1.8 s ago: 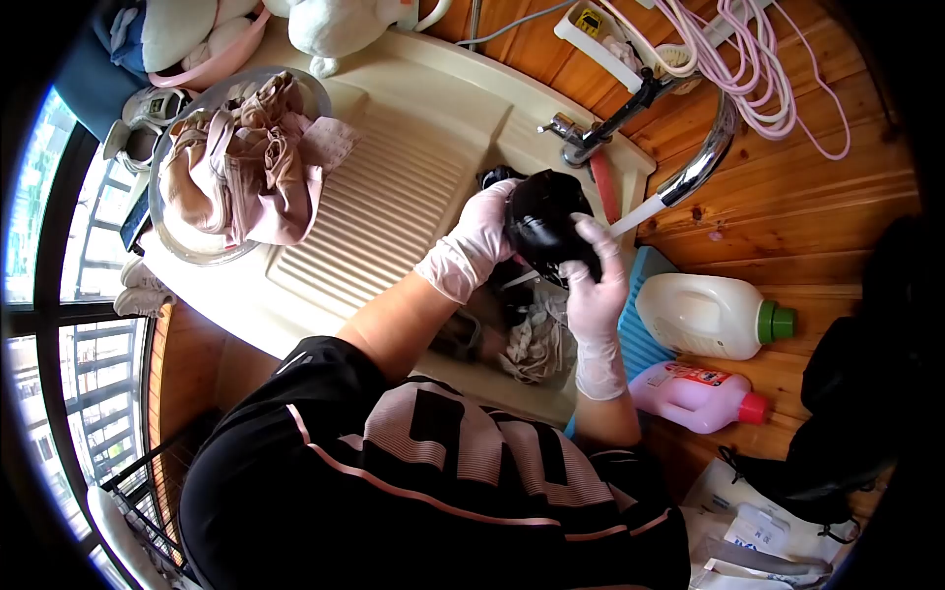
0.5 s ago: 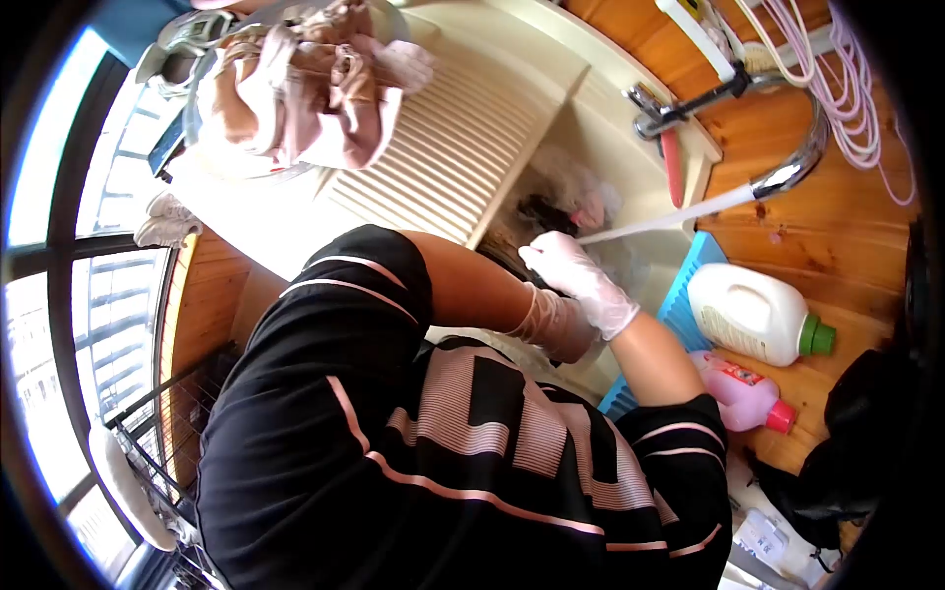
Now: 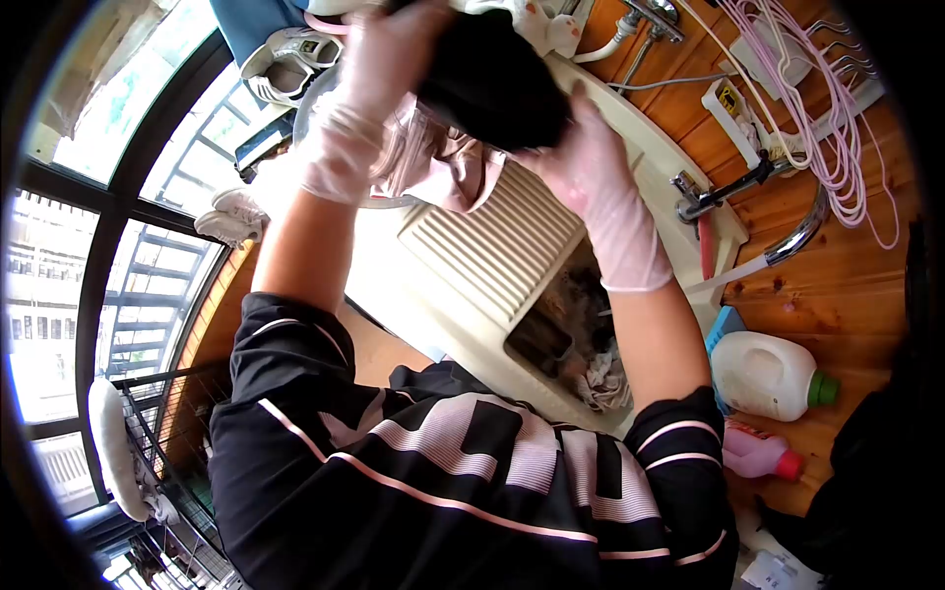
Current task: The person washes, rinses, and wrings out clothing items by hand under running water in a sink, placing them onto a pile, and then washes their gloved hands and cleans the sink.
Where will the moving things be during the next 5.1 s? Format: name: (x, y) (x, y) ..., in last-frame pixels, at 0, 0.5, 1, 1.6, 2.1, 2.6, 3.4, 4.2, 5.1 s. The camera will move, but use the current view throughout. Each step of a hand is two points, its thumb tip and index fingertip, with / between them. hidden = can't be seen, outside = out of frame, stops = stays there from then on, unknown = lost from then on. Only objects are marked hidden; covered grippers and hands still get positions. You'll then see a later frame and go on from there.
black bra: (490, 80) (402, 105) stops
gray bra: hidden (539, 327) (645, 302) (638, 298) (675, 308) (695, 289) (672, 255) (652, 268) (680, 279)
left hand: (453, 31)/(447, 15) (384, 36)/(367, 12) (630, 330)/(647, 265) (650, 294)/(653, 286) (690, 293)/(706, 286) (706, 269)/(713, 251) (671, 242)/(679, 258) (660, 244)/(668, 252) (689, 245)/(691, 243)
right hand: (575, 87)/(528, 83) (550, 344)/(560, 316) (664, 280)/(656, 275) (718, 279)/(715, 258) (687, 314)/(696, 279) (736, 264)/(727, 243) (650, 258)/(662, 250) (656, 250)/(660, 257) (705, 277)/(737, 258)

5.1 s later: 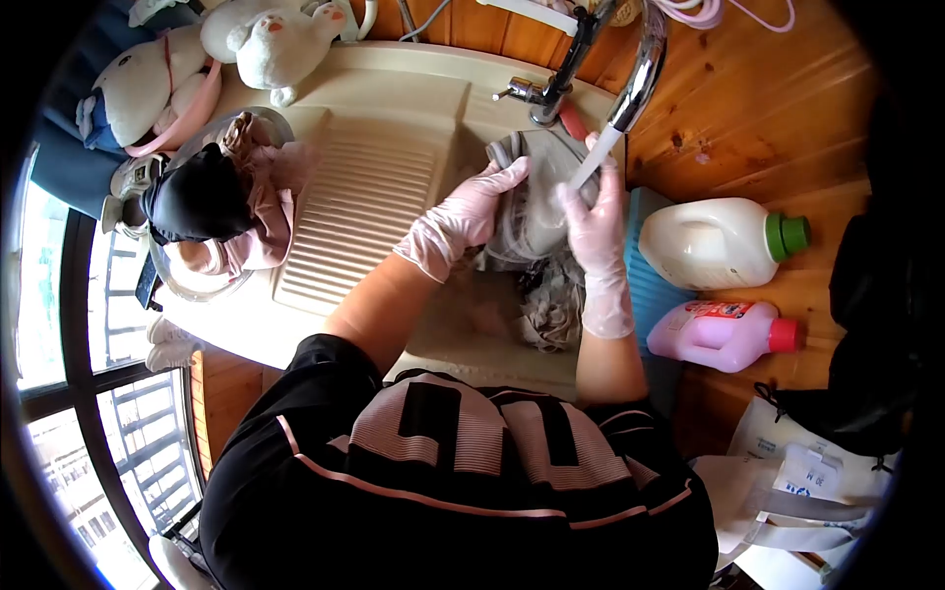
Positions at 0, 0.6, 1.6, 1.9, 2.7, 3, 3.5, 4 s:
gray bra: (534, 199) (537, 182) (575, 201) (567, 202) (484, 223) (517, 195) (554, 189) (524, 202)
left hand: (525, 158)/(537, 152) (546, 157)/(559, 165) (581, 198)/(598, 178) (563, 197)/(545, 164) (547, 259)/(548, 249) (501, 224)/(496, 228) (555, 232)/(539, 142) (518, 123)/(539, 132)
right hand: (560, 182)/(591, 141) (515, 183)/(542, 160) (572, 214)/(572, 164) (594, 172)/(589, 153) (551, 209)/(544, 203) (556, 198)/(542, 165) (575, 182)/(568, 165) (549, 208)/(555, 176)

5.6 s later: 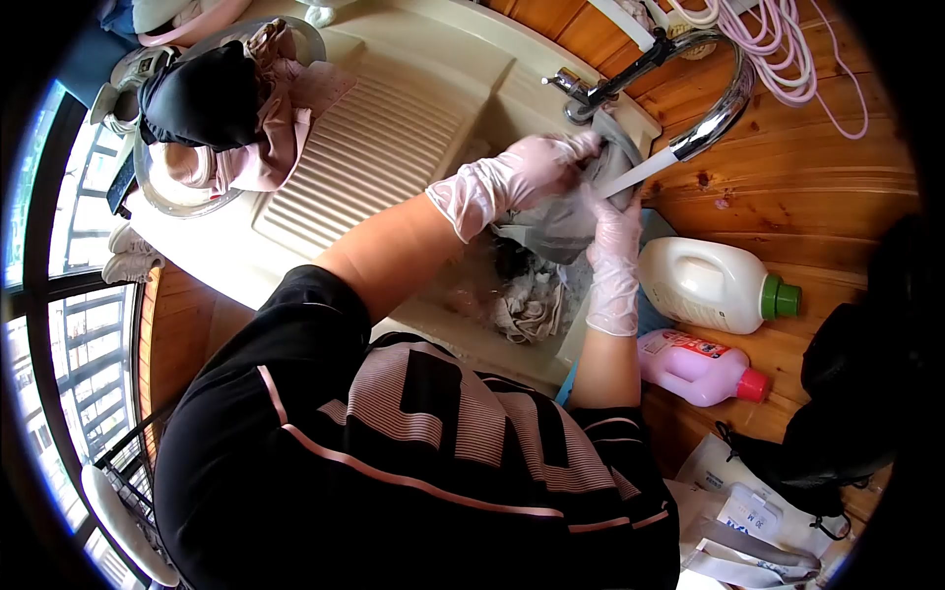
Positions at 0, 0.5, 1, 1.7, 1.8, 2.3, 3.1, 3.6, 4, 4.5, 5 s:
gray bra: (579, 199) (599, 192) (596, 140) (599, 150) (598, 153) (598, 173) (578, 180) (584, 174) (536, 161) (532, 105) (536, 126)
left hand: (590, 142)/(596, 151) (533, 151)/(574, 182) (587, 151)/(589, 145) (553, 129)/(548, 133) (542, 115)/(525, 126) outside outside (546, 135)/(567, 174) (581, 187)/(596, 189) (543, 137)/(541, 132) (491, 121)/(490, 132)
right hand: (586, 184)/(621, 169) (609, 181)/(646, 163) (573, 149)/(612, 139) (610, 160)/(609, 144) (611, 167)/(618, 146) (615, 178)/(632, 150) (600, 186)/(608, 160) (629, 172)/(639, 152) (550, 182)/(577, 162) (521, 121)/(544, 112) (519, 132)/(510, 127)

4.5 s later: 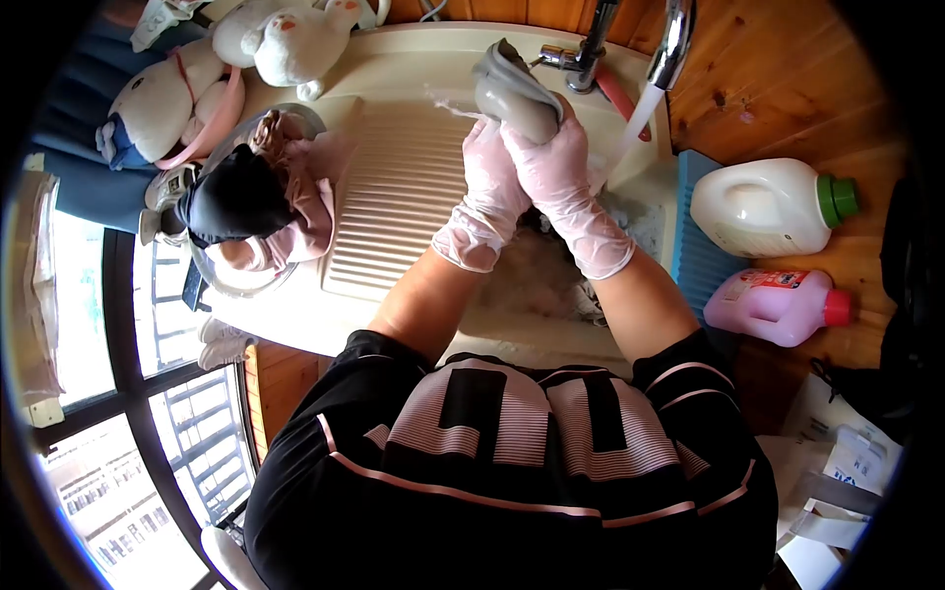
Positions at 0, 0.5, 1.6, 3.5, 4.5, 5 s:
gray bra: (517, 96) (533, 114) (265, 187) stops
small black garment: (555, 235) (555, 235) (555, 235) (568, 195) (592, 168) (572, 151)
left hand: (534, 123)/(532, 118) (485, 128)/(492, 136) (196, 231)/(171, 227) (553, 206)/(562, 172) (541, 155)/(573, 152) (569, 138)/(569, 143)
right hand: (504, 118)/(524, 100) (513, 127)/(510, 124) (506, 131)/(499, 136) (578, 147)/(586, 153) (660, 133)/(646, 115) (548, 138)/(561, 139)

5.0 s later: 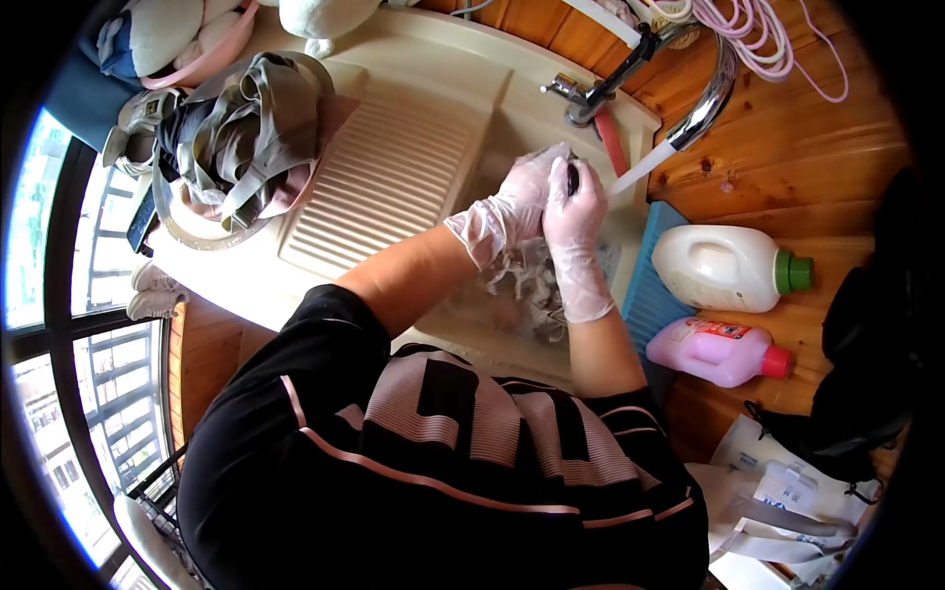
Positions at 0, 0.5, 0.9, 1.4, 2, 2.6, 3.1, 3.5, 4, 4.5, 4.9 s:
small black garment: (570, 178) (534, 197) (549, 188) (586, 193) (574, 176) (573, 202) (515, 192) (539, 198) (504, 218) (496, 190) (194, 196)
left hand: (568, 166)/(566, 171) (515, 182)/(505, 179) (484, 193)/(469, 170) (554, 210)/(550, 137) (570, 150)/(585, 148) (576, 262)/(565, 149) (524, 194)/(546, 199) (550, 227)/(573, 238) (523, 240)/(508, 239) (490, 228)/(466, 195) (170, 224)/(174, 177)
right hand: (554, 162)/(563, 165) (571, 197)/(576, 186) (605, 186)/(608, 161) (618, 174)/(620, 149) (607, 230)/(621, 198) (591, 204)/(591, 148) (569, 174)/(545, 150) (557, 165)/(533, 121) (493, 165)/(488, 182) (527, 133)/(499, 144) (544, 200)/(531, 203)

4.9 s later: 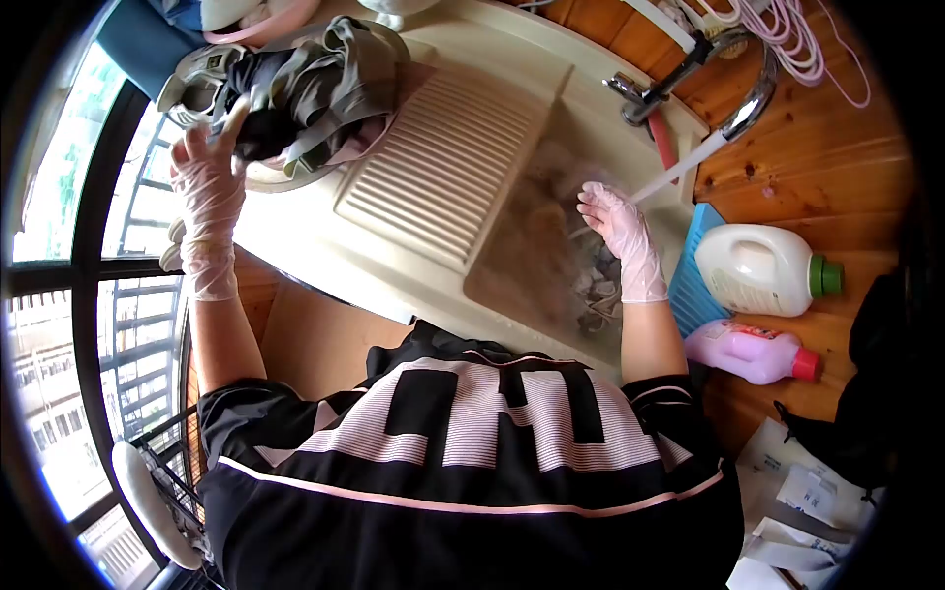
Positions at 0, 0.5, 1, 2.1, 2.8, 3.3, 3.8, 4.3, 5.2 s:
small black garment: (263, 133) (259, 144) (257, 153) stops
beige underwear: (543, 233) (543, 220) (595, 218) (632, 178) (603, 207) (588, 195) (582, 186) (579, 215) (613, 184)
left hand: (234, 157)/(247, 109) (353, 123)/(364, 103) (592, 214)/(594, 195) (578, 151)/(589, 149) (635, 165)/(639, 161) (584, 160)/(607, 175) (594, 167)/(606, 175) (586, 204)/(591, 215) (598, 203)/(596, 163)
right hand: (600, 185)/(587, 188) (545, 242)/(547, 224) (601, 204)/(603, 185) (706, 201)/(701, 180) (608, 181)/(615, 159) (601, 175)/(601, 170) (573, 179)/(582, 183) (585, 179)/(585, 197) (645, 191)/(639, 182)

